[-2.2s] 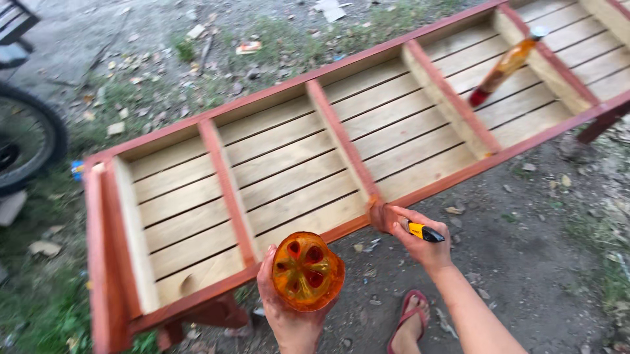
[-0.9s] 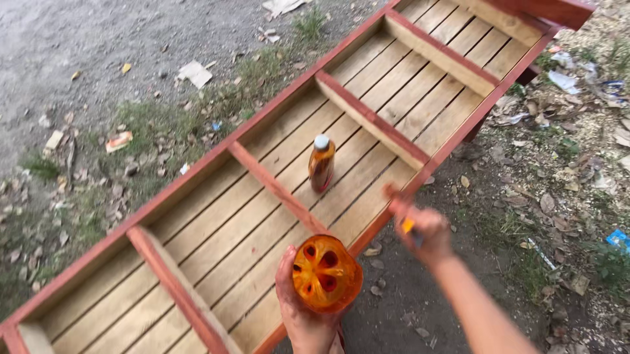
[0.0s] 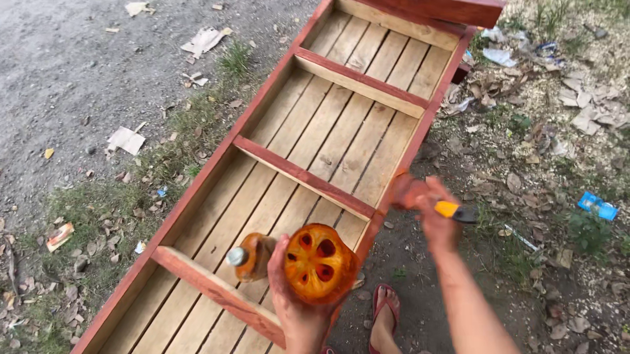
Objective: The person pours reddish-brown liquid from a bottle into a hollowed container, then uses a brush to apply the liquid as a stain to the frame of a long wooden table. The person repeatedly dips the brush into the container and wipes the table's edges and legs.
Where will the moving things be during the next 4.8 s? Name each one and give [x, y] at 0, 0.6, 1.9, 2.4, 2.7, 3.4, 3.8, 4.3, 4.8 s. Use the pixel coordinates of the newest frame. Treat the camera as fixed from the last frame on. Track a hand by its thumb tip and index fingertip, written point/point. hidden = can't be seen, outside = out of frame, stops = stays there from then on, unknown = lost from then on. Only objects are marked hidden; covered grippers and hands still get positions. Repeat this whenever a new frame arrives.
orange-stained plastic cup: [320, 264] [335, 236] [389, 149] [387, 123] [397, 107] [421, 74] [424, 70] [434, 61] [438, 59]
paintbrush with yellow and black handle: [433, 204] [419, 202] [433, 169] [427, 180] [460, 108] [467, 90] [445, 130] [470, 99] [465, 86]
left hand: [350, 281]/[285, 243] [365, 251]/[303, 216] [416, 168]/[363, 127] [409, 141]/[362, 101] [419, 128]/[372, 83] [443, 92]/[398, 60] [448, 84]/[402, 59] [457, 76]/[412, 47] [464, 71]/[418, 49]
right hand: [416, 201]/[423, 185] [410, 198]/[411, 190] [425, 166]/[426, 154] [423, 168]/[429, 160] [453, 99]/[461, 94] [459, 90]/[465, 81] [435, 125]/[436, 114] [464, 95]/[467, 82] [458, 81]/[464, 73]

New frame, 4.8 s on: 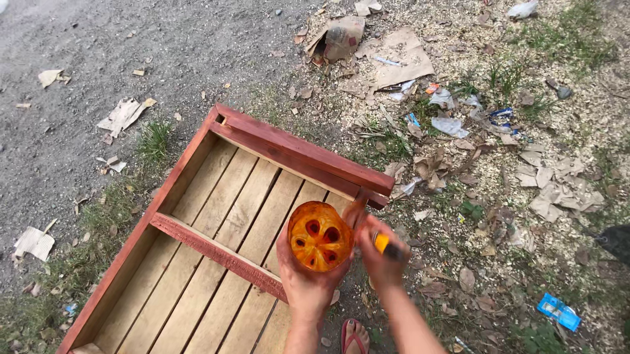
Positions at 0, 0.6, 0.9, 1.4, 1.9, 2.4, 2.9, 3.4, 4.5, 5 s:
orange-stained plastic cup: [319, 237] [321, 236] [330, 234] [336, 216] [331, 221] [323, 222] [320, 224] [294, 258] outside outside
paintbrush with yellow and black handle: [373, 234] [415, 224] [421, 208] [411, 179] [394, 216] [387, 234] [373, 228] [340, 305] [306, 340] [269, 315]
red-stained folding table leg: [307, 151] [307, 151] [306, 149] [233, 248] stops
left hand: [351, 255]/[294, 223] [353, 256]/[293, 221] [360, 252]/[300, 216] [362, 238]/[307, 197] [356, 242]/[304, 201] [349, 243]/[297, 202] [346, 244]/[291, 206] [328, 274]/[263, 244] outside outside
right hand: [365, 227]/[373, 215] [403, 215]/[413, 206] [416, 193]/[422, 181] [401, 165]/[408, 150] [385, 208]/[391, 197] [380, 223]/[386, 209] [364, 225]/[371, 213] [325, 300]/[332, 287] [291, 353]/[282, 323] [258, 327]/[246, 308]

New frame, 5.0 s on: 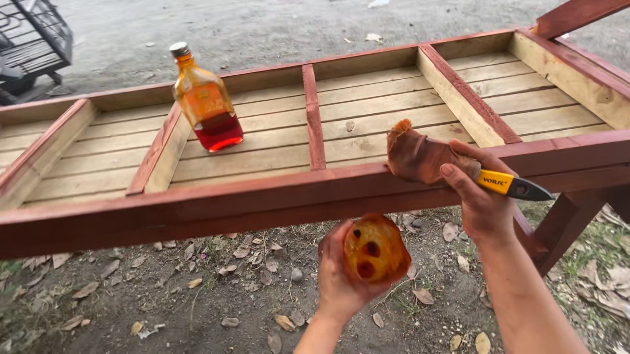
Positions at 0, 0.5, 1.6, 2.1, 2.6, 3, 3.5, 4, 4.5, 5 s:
orange-stained plastic cup: [375, 250] [362, 235] [335, 233] [337, 239] [337, 209] [315, 225] [305, 230] [288, 238] [270, 246] [206, 259]
paintbrush with yellow and black handle: [465, 172] [441, 212] [363, 247] [377, 267] [405, 206] [304, 206] [477, 181] [285, 197] [386, 206] [305, 204]
left hand: [396, 276]/[351, 222] [384, 256]/[342, 203] [350, 245]/[320, 214] [353, 255]/[310, 219] [372, 226]/[326, 197] [347, 230]/[299, 214] [335, 244]/[287, 226] [316, 247]/[264, 236] [299, 251]/[251, 245] [240, 257]/[182, 266]
right hand: [445, 170]/[454, 146] [425, 218]/[422, 188] [357, 265]/[346, 242] [370, 281]/[349, 265] [404, 215]/[386, 205] [317, 217]/[292, 211] [460, 183]/[464, 165] [288, 204]/[280, 189] [374, 204]/[373, 194] [294, 210]/[282, 195]

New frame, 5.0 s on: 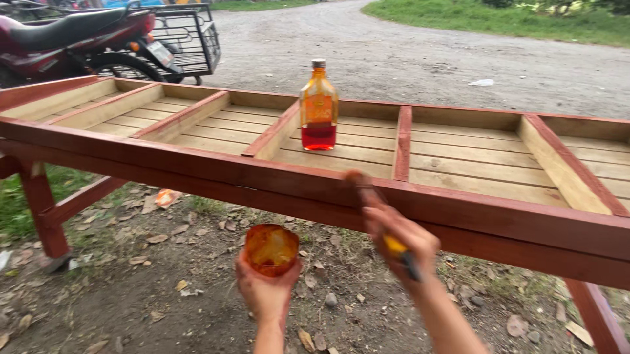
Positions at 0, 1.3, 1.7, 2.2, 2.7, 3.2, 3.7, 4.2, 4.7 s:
orange-stained plastic cup: [272, 251] [214, 249] [232, 251] [226, 249] [312, 234] [418, 258] [413, 293] [433, 294] [434, 295]
paintbrush with yellow and black handle: [384, 228] [243, 200] [335, 225] [244, 181] [443, 234] outside [564, 290] outside [520, 282]
left hand: [300, 261]/[251, 249] [244, 256]/[188, 251] [258, 261]/[204, 250] [257, 257]/[199, 248] [336, 253]/[291, 225] [439, 294]/[397, 237] [436, 323]/[389, 271] [458, 328]/[411, 277] [454, 324]/[408, 272]
right hand: [369, 231]/[366, 212] [251, 208]/[237, 193] [322, 219]/[323, 206] [240, 185]/[238, 172] [434, 230]/[443, 214] outside [548, 278]/[560, 267] outside [510, 280]/[517, 263]

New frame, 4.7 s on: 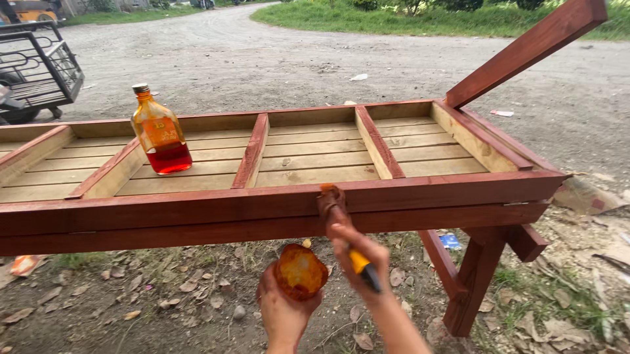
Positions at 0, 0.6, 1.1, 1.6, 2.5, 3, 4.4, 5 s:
orange-stained plastic cup: [300, 272] [332, 257] [323, 247] [321, 251] [347, 272] [325, 275] [281, 291] [352, 264]
paintbrush with yellow and black handle: [348, 241] [364, 256] [342, 260] [369, 262] [480, 230] [436, 244] [287, 250] [402, 243]
left hand: [320, 291]/[276, 260] [352, 278]/[310, 234] [330, 254]/[308, 230] [348, 272]/[309, 232] [369, 294]/[335, 262] [345, 295]/[308, 265] [331, 286]/[292, 263] [368, 286]/[329, 245]
right hand: [342, 241]/[343, 227] [353, 267]/[347, 242] [335, 275]/[331, 249] [357, 269]/[351, 249] [465, 220]/[482, 208] [438, 236]/[432, 224] [287, 247]/[283, 232] [396, 246]/[394, 228]

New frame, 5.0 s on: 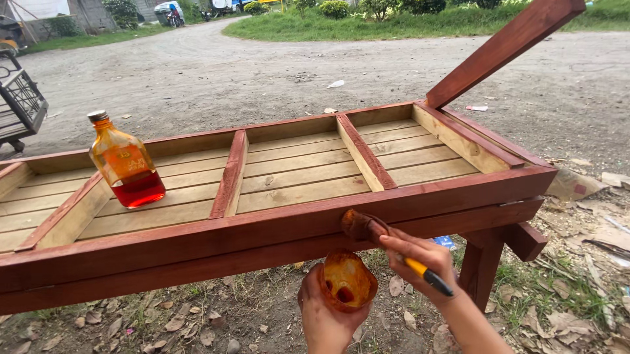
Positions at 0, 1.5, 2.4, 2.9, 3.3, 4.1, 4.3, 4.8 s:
orange-stained plastic cup: [348, 280] [433, 252] [445, 247] [427, 266] [411, 278] [432, 277] [440, 275] [430, 274]
paintbrush with yellow and black handle: [398, 253] [464, 268] [539, 230] [577, 221] [459, 266] [562, 242] [625, 233] [596, 218]
left hand: [367, 302]/[322, 262] [447, 266]/[415, 224] [477, 273]/[436, 245] [456, 295]/[414, 256] [440, 307]/[402, 265] [458, 308]/[414, 262] [466, 306]/[424, 260] [460, 307]/[412, 259]
right hand: [392, 256]/[387, 237] [447, 283]/[442, 251] [526, 220]/[540, 202] [563, 199]/[577, 189] [445, 250]/[446, 232] [549, 215]/[554, 205] outside [603, 185]/[619, 172]

